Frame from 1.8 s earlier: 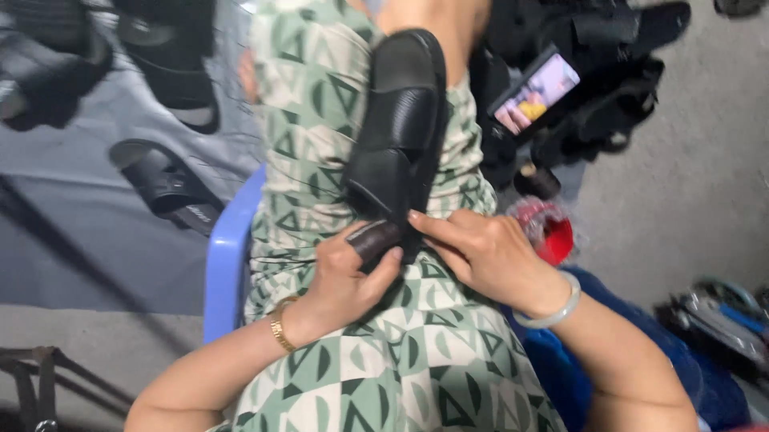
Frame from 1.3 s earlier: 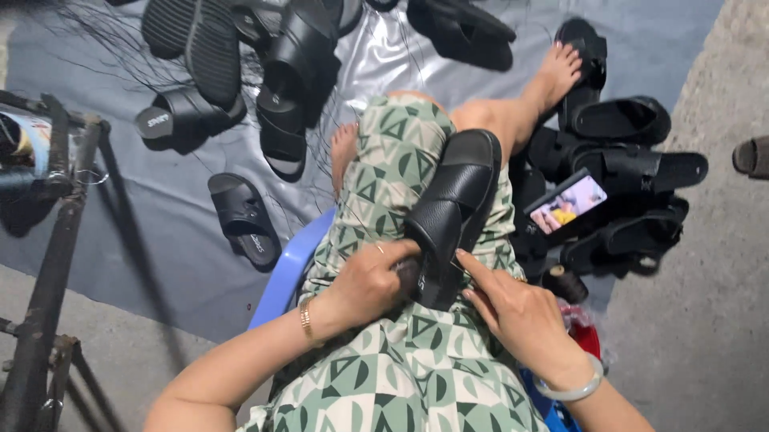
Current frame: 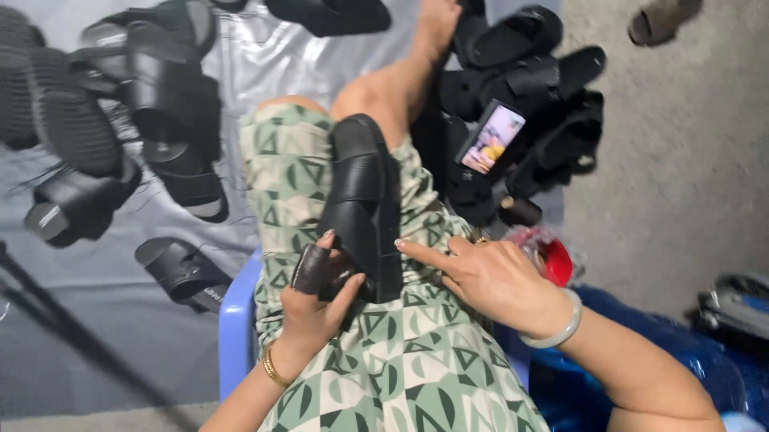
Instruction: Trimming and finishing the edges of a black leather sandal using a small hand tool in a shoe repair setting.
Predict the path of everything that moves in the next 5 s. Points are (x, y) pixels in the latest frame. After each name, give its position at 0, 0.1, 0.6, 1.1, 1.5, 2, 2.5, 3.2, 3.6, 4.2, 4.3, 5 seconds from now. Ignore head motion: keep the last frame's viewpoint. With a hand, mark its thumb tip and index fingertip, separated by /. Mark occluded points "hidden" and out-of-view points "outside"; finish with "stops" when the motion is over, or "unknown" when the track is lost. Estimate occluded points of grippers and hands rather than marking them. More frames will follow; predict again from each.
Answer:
black leather cross-strap sandal: (363, 206) (368, 202) (376, 206) (377, 204) (379, 202) (369, 201) (372, 199) (372, 199) (372, 199) (357, 196) stops
small stitching awl with yellowish handle: (447, 254) (469, 248) (425, 254) (436, 252) (442, 256) (444, 278) (731, 306) (441, 242) (515, 224) (429, 257) (427, 255) (434, 260)
left hand: (359, 278)/(332, 240) (361, 275)/(339, 242) (330, 272)/(319, 270) (342, 269)/(331, 271) (343, 266)/(329, 274) (335, 265)/(319, 272) (234, 255)/(237, 259) (213, 177)/(214, 206) (143, 246)/(145, 249) (383, 289)/(341, 262) stops
right hand: (458, 262)/(404, 240) (481, 260)/(433, 239) (395, 283)/(413, 256) (414, 266)/(420, 274) (422, 265)/(407, 249) (435, 295)/(447, 294) (738, 254)/(746, 248) (426, 244)/(438, 260) (511, 219)/(505, 226) (429, 273)/(401, 250) (429, 272)/(399, 249) (427, 277)/(393, 249)

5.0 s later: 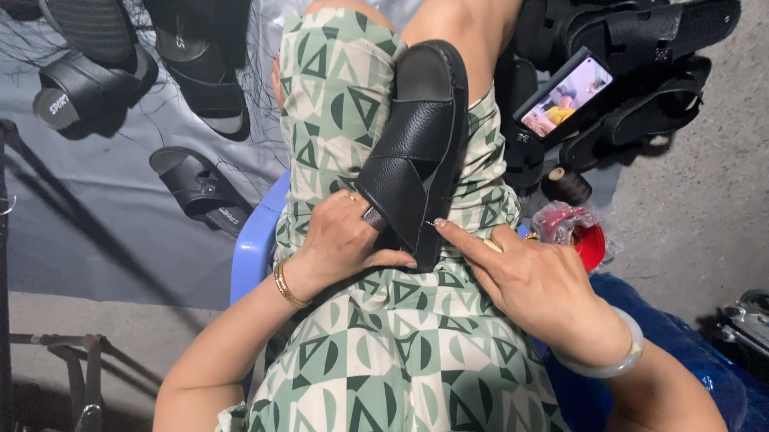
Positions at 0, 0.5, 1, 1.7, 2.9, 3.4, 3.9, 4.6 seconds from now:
black leather cross-strap sandal: (417, 154) (418, 152) (420, 146) (453, 134) (418, 150) (423, 158) (419, 153) (424, 163)
small stitching awl with yellowish handle: (490, 245) (485, 244) (471, 227) hidden (473, 224) (477, 234) (466, 238) (573, 253)
left hand: (422, 266)/(378, 224) (424, 267)/(375, 228) (418, 264)/(375, 226) (391, 228)/(374, 164) (359, 245)/(343, 246) (383, 227)/(383, 223) (403, 236)/(398, 234) (378, 230)/(360, 232)
right hand: (477, 260)/(444, 223) (471, 265)/(441, 221) (457, 242)/(431, 221) (482, 223)/(475, 213) (450, 234)/(436, 220) (451, 245)/(432, 213) (452, 244)/(431, 225) (555, 268)/(542, 276)

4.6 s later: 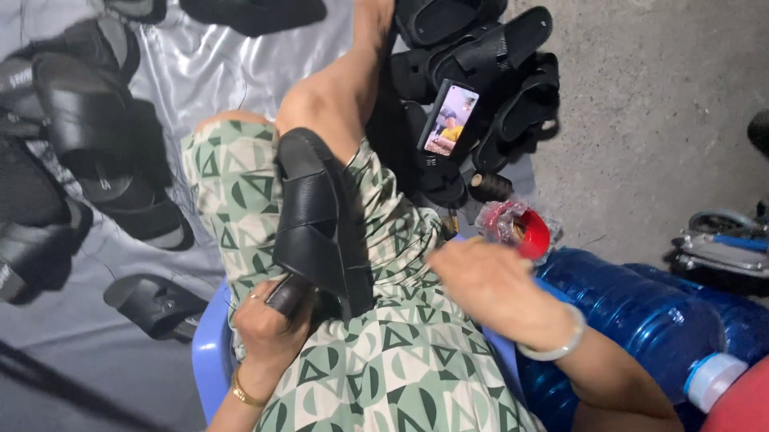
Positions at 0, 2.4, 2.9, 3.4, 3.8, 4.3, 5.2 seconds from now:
small stitching awl with yellowish handle: (463, 248) (447, 261) (438, 251) (429, 236) (454, 222) (395, 263) (365, 274)
left hand: (305, 289)/(288, 297) (150, 247)/(173, 242) unknown
right hand: (455, 266)/(446, 277) (420, 260)/(431, 266) (413, 248)/(435, 260) (404, 237)/(423, 248) (438, 229)/(435, 210) (394, 271)/(351, 257) (377, 276)/(345, 266)

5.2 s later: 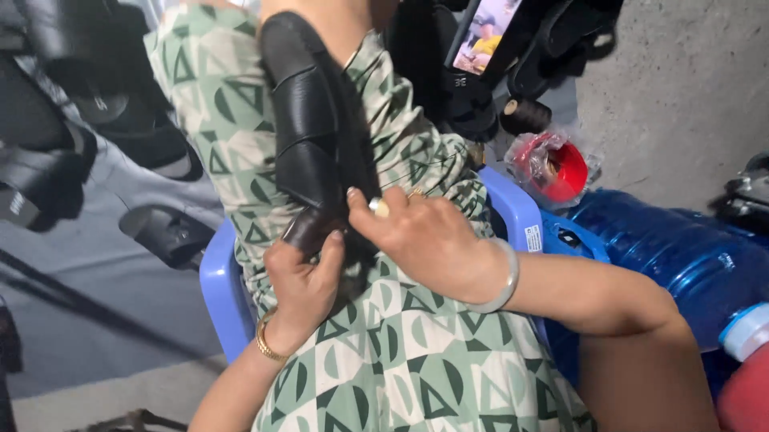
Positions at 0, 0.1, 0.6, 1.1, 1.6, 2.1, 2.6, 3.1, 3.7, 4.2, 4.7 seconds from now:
small stitching awl with yellowish handle: (379, 209) (381, 209) (376, 203) (378, 198) (416, 193) (415, 191) (486, 195) (431, 204) (725, 118) (444, 171) (425, 169)
left hand: (328, 233)/(333, 230) (324, 230)/(318, 227) (320, 264)/(312, 261) (311, 228)/(268, 188) (348, 218)/(306, 185) (335, 214)/(308, 185) (317, 235)/(290, 215) (311, 223)/(301, 228) (186, 213)/(200, 223) (94, 151)/(123, 156) (97, 115)/(126, 146)
right hand: (392, 212)/(355, 199) (394, 210)/(356, 196) (397, 204)/(347, 187) (376, 203)/(343, 190) (420, 216)/(360, 181) (425, 198)/(371, 174) (475, 224)/(460, 226) (393, 251)/(411, 250) (689, 108)/(721, 78) (403, 185)/(410, 187) (418, 182)/(422, 194)

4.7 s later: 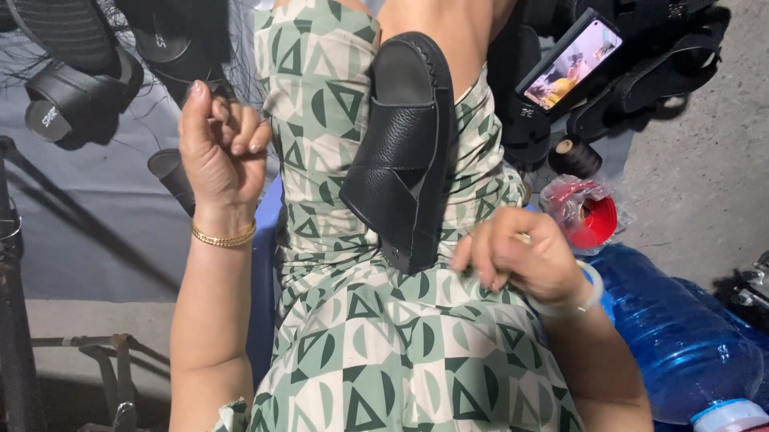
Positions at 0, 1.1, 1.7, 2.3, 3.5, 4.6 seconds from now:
black leather cross-strap sandal: (402, 150) (410, 148) (412, 146) (413, 140) (430, 175) (408, 150)
small stitching awl with yellowish handle: (519, 239) (489, 234) (489, 237) (459, 232) (499, 258) (442, 231)
left hand: (199, 87)/(218, 123) (417, 270)/(390, 223) (417, 266)/(387, 223) (421, 265)/(390, 249) (515, 249)/(514, 219) (351, 334)/(353, 324)
right hand: (510, 250)/(506, 259) (469, 250)/(438, 219) (477, 246)/(436, 218) (459, 241)/(437, 195) (463, 279)/(468, 238) (439, 241)/(423, 209)

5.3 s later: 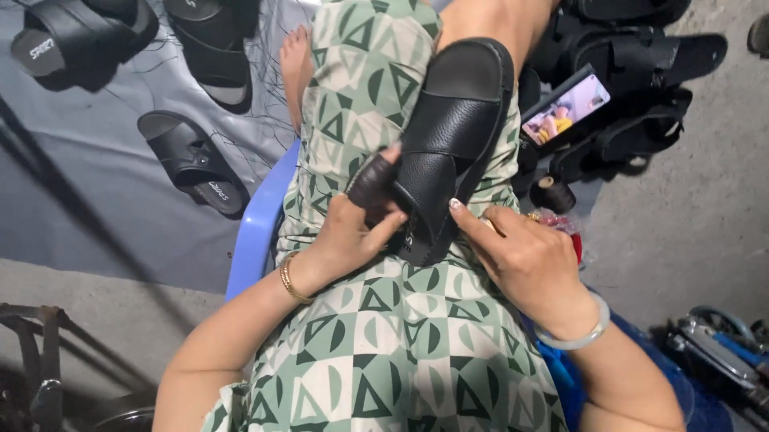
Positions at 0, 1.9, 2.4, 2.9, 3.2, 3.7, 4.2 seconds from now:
small stitching awl with yellowish handle: (489, 224) (635, 238) (497, 226) (507, 227) (507, 230) (480, 224) (473, 222)
left hand: (408, 213)/(411, 184) (229, 118)/(253, 114) outside/(211, 12) (341, 168)/(352, 179) (429, 227)/(428, 221) (425, 231)/(421, 239) (404, 273)/(409, 266)
right hand: (474, 231)/(456, 217) (617, 225)/(619, 204) (480, 212)/(499, 233) (489, 236)/(471, 205) (494, 244)/(466, 205) (449, 225)/(445, 213) (451, 228)/(448, 189)

